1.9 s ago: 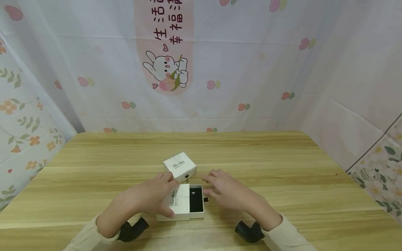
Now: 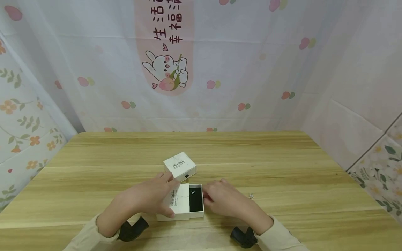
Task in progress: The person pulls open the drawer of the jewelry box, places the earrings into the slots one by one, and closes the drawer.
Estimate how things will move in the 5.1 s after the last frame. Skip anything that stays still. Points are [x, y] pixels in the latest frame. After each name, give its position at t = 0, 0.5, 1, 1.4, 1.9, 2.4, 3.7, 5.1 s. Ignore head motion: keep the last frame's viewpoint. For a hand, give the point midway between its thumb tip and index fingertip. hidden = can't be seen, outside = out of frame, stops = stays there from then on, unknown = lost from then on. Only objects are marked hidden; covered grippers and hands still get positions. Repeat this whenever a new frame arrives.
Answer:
right hand: [209, 201] [206, 202] [201, 203] [199, 204] [196, 203] stops

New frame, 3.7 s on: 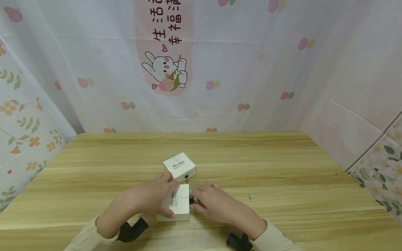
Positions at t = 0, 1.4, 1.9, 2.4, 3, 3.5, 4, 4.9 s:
white jewelry box with drawer: [175, 202] [180, 207] [184, 207] [184, 206] [189, 202] [197, 198] [207, 198] [207, 198]
left hand: [179, 203] [184, 207] [187, 207] [184, 213] [190, 208] [195, 203] [199, 202] [201, 203]
right hand: [192, 204] [194, 204] [196, 206] [198, 208] [205, 209] [209, 201] [217, 206] [221, 207]

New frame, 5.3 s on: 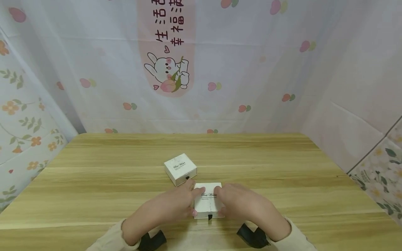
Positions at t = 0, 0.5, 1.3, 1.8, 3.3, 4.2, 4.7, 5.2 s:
white jewelry box with drawer: [209, 199] [211, 198] [216, 189] [217, 181] [220, 171] stops
left hand: [203, 203] [205, 201] [210, 191] [213, 183] [215, 172] [215, 169] [215, 170] [214, 165]
right hand: [223, 210] [225, 208] [227, 196] [227, 187] [230, 171] [230, 169] [229, 170] [225, 167]

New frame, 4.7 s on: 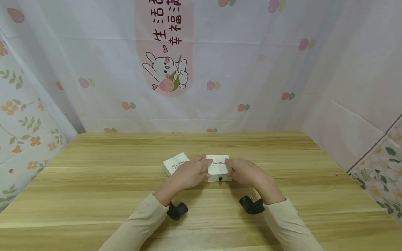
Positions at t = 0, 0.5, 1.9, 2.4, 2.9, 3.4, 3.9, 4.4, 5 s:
white jewelry box with drawer: [177, 165] [177, 165] [179, 168] [180, 168] [180, 169] [181, 171] [182, 176] [182, 183] [181, 189]
left hand: [214, 169] [212, 164] [182, 162] [181, 165] [182, 166] [182, 170] [180, 178] [177, 191] [177, 200]
right hand: [228, 169] [223, 167] [189, 183] [189, 185] [189, 185] [189, 186] [190, 188] [193, 196] [195, 200]

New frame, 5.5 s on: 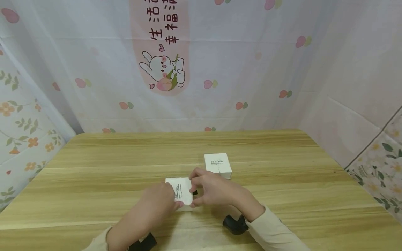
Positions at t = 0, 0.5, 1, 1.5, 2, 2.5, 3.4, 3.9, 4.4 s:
left hand: [177, 206] [177, 210] [177, 213] [175, 208] [190, 199] stops
right hand: [194, 203] [195, 207] [196, 209] [195, 209] [194, 209] [194, 208] [197, 189] [198, 199] [198, 201]

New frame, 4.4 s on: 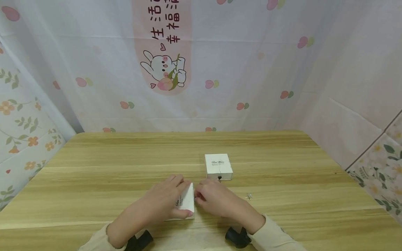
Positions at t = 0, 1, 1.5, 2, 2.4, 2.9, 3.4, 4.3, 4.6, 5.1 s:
right hand: [199, 201] [199, 200] [200, 201] [202, 199] [204, 201] [208, 201] [210, 201] [203, 193] [199, 199] [197, 200]

